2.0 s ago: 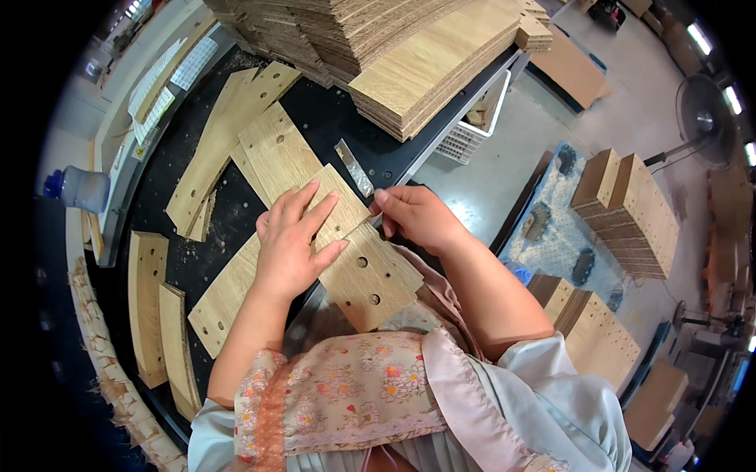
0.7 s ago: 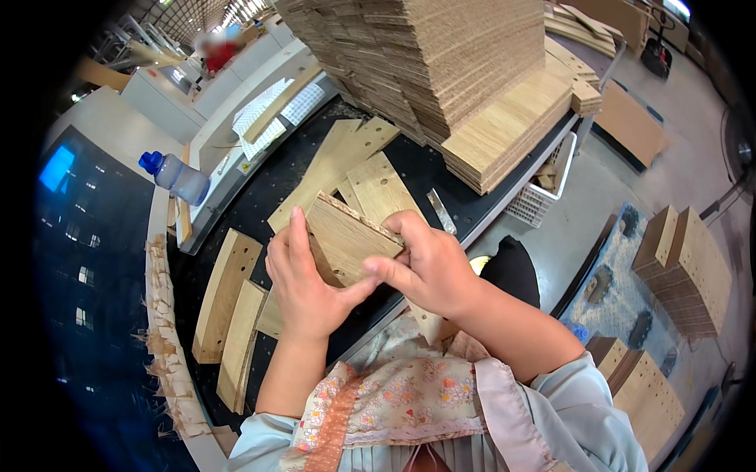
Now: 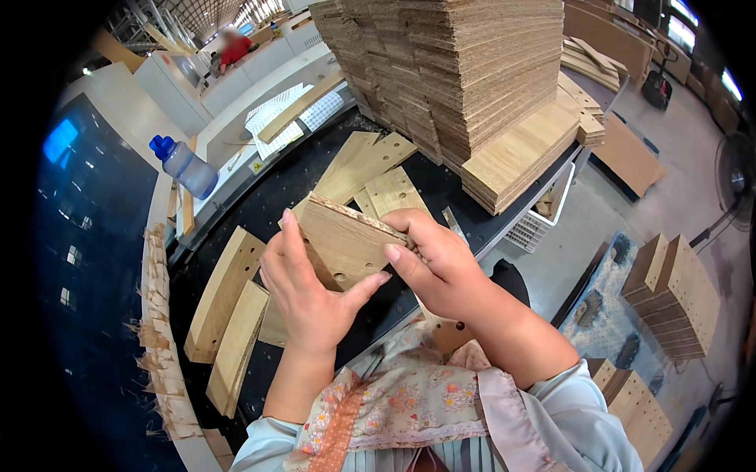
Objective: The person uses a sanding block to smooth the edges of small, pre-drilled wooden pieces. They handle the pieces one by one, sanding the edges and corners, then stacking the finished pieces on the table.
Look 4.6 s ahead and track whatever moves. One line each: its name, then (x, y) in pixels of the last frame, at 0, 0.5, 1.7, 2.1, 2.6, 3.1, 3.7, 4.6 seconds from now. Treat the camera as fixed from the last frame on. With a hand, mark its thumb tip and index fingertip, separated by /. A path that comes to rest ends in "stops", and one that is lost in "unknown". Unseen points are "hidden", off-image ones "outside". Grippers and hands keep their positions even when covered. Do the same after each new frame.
drilled wooden board: (337, 250) (331, 248) (351, 250) (353, 250) (362, 249) (385, 299) (350, 300) (340, 303)
left hand: (380, 275)/(284, 213) (354, 269)/(282, 208) (362, 275)/(306, 209) (369, 274)/(312, 206) (377, 272)/(326, 200) (427, 249)/(416, 216) (431, 264)/(437, 235) (439, 264)/(440, 233)
right hand: (381, 255)/(382, 225) (385, 241)/(377, 216) (409, 239)/(402, 225) (419, 243)/(407, 226) (423, 250)/(416, 237) (479, 258)/(492, 255) (470, 263)/(476, 261) (469, 277)/(465, 271)

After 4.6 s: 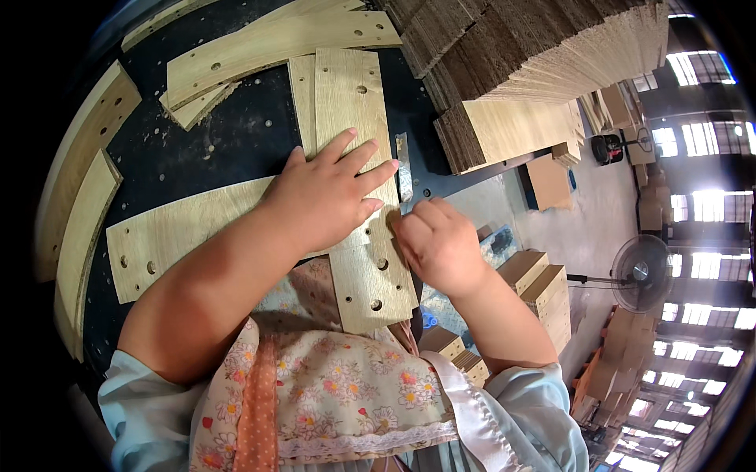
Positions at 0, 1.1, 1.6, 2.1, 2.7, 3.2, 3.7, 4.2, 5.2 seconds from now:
drilled wooden board: (213, 215) (213, 213) (215, 215) (214, 213) (219, 213) (223, 212) (267, 227) (254, 155) (331, 177)
stack of drilled wooden boards: (352, 118) (352, 118) (352, 118) (352, 118) (352, 118) (352, 118) (352, 118) (352, 118) (342, 184)
right hand: (407, 242)/(407, 233) (408, 256)/(404, 245) (414, 242)/(409, 229) (398, 255)/(396, 245) (384, 222)/(397, 227) (396, 218)/(402, 237) (437, 255)/(436, 236) (422, 259)/(430, 236) (365, 301)/(385, 245)

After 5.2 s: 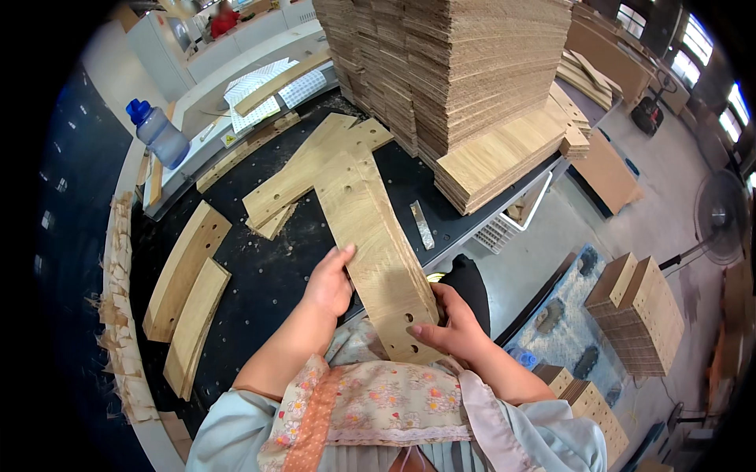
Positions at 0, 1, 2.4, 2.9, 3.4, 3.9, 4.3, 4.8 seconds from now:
stack of drilled wooden boards: (378, 250) (269, 193) (322, 239) (307, 256) stops
flat metal blade: (422, 224) (422, 224) (428, 222) (299, 174) (279, 172) (412, 165) (412, 187) (412, 187)
left hand: (350, 243)/(359, 236) (299, 247)/(280, 200) (303, 258)/(286, 198) (289, 165)/(286, 168) (251, 159)/(255, 168) (231, 185)/(229, 166) (210, 196)/(205, 190) (216, 195)/(214, 191)
right hand: (413, 328)/(425, 286) (318, 264)/(335, 199) (433, 234)/(444, 231) (308, 202)/(320, 201) (284, 193)/(294, 193) (419, 180)/(422, 177) (455, 230)/(450, 195) (442, 216)/(439, 195)

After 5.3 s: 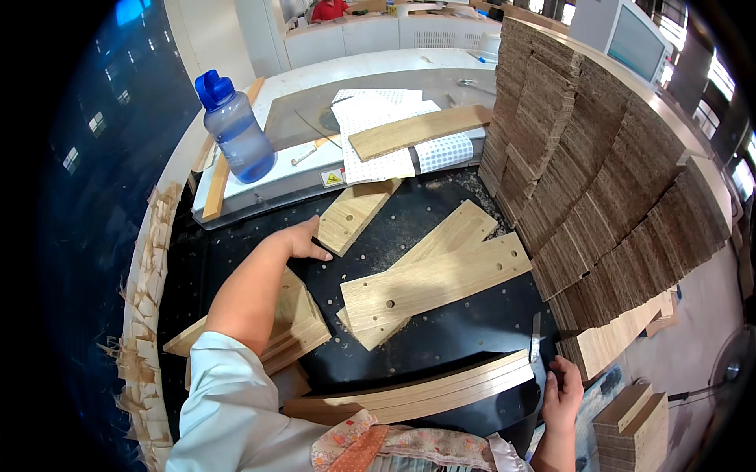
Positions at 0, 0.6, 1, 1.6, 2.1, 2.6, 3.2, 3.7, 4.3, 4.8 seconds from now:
drilled wooden board: (357, 212) (380, 213) (390, 232) (431, 271) (435, 262) (456, 277) (452, 284) (445, 300) stops
drilled wooden board: (437, 242) (437, 242) (437, 242) (437, 242) (437, 242) (437, 242) (437, 242) (441, 241) (448, 239) (449, 219)
small piece of sandpaper: hidden hidden (567, 392) (559, 415) (561, 405) (552, 395) (553, 386) (556, 386) (554, 387) (557, 394)
left hand: (329, 260)/(314, 213) (371, 257)/(349, 222) (345, 291)/(330, 241) (367, 338)/(356, 287) (371, 326)/(361, 277) (391, 333)/(392, 269) (412, 323)/(410, 268) (422, 265)/(410, 235) (434, 268)/(423, 222) (426, 246)/(454, 210)
right hand: (552, 376)/(559, 359) (553, 381)/(561, 367) (560, 394)/(569, 381) (552, 420)/(562, 407) (556, 408)/(564, 395) (547, 399)/(553, 386) (549, 387)/(555, 375) (551, 388)/(556, 376) (550, 390)/(555, 380) (554, 398)/(558, 388)

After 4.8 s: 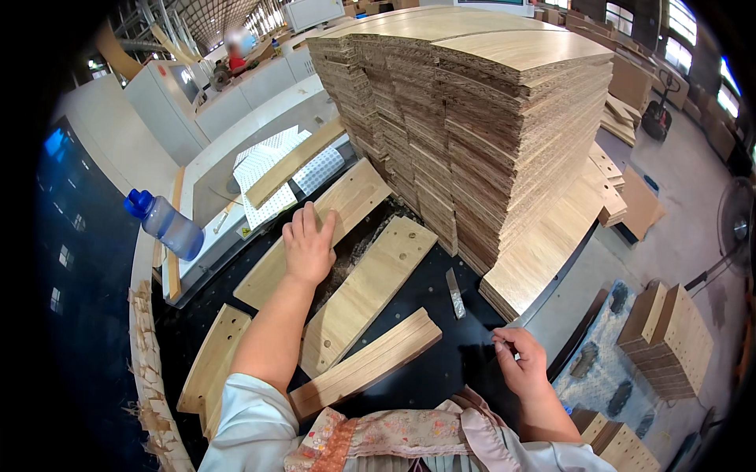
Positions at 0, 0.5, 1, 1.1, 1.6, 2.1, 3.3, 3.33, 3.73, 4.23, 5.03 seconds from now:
stack of drilled wooden boards: (371, 363) (371, 363) (371, 363) (371, 363) (371, 363) (371, 363) (371, 363) (371, 363) (338, 371) (356, 380) (349, 373)
drilled wooden board: (325, 224) (326, 243) (316, 211) (285, 194) (235, 222) (238, 261) (336, 402) (336, 401) (344, 401) hidden hidden
small piece of sandpaper: (499, 341) (506, 345) (510, 345) (504, 346) (514, 355) hidden hidden hidden hidden hidden hidden
left hand: (327, 253)/(331, 215) (315, 249)/(322, 226) (300, 225)/(293, 220) (274, 210)/(266, 206) (242, 243)/(234, 236) (206, 278)/(196, 254) (261, 431)/(245, 413) (267, 432)/(248, 413) (302, 428)/(251, 394) (308, 435)/(254, 405) (308, 432)/(272, 400)
right hand: (497, 346)/(496, 335) (505, 350)/(502, 340) (507, 347)/(506, 337) (506, 349)/(505, 339) (512, 359)/(509, 351) (477, 354)/(474, 344) (409, 369)/(410, 355) (411, 367)/(411, 353) (403, 372)/(373, 342) (402, 386)/(369, 348) (396, 385)/(372, 347)

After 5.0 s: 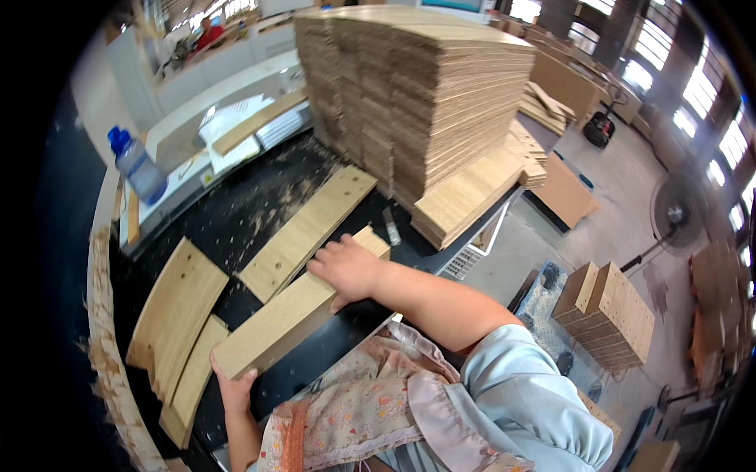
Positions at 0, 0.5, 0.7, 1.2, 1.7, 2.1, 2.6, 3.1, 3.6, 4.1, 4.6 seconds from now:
stack of drilled wooden boards: (295, 309) (302, 302) (367, 287) (497, 251) (502, 226) (516, 213) (539, 207) (544, 130) (506, 121) stops
left hand: (257, 371)/(221, 341) (227, 344)/(183, 248) (279, 339)/(276, 217) (468, 296)/(470, 241) (519, 248)/(507, 231) (539, 223)/(523, 215) (538, 211)/(520, 204) (469, 215)/(482, 182) stops
right hand: (341, 310)/(319, 271) (375, 328)/(375, 269) (435, 310)/(446, 255) (533, 270)/(534, 233) (523, 333)/(515, 315) (547, 301)/(531, 284) (562, 268)/(557, 262) (567, 160)/(563, 162) (529, 131)/(527, 142) (538, 131)/(532, 139) (534, 138)/(529, 147)

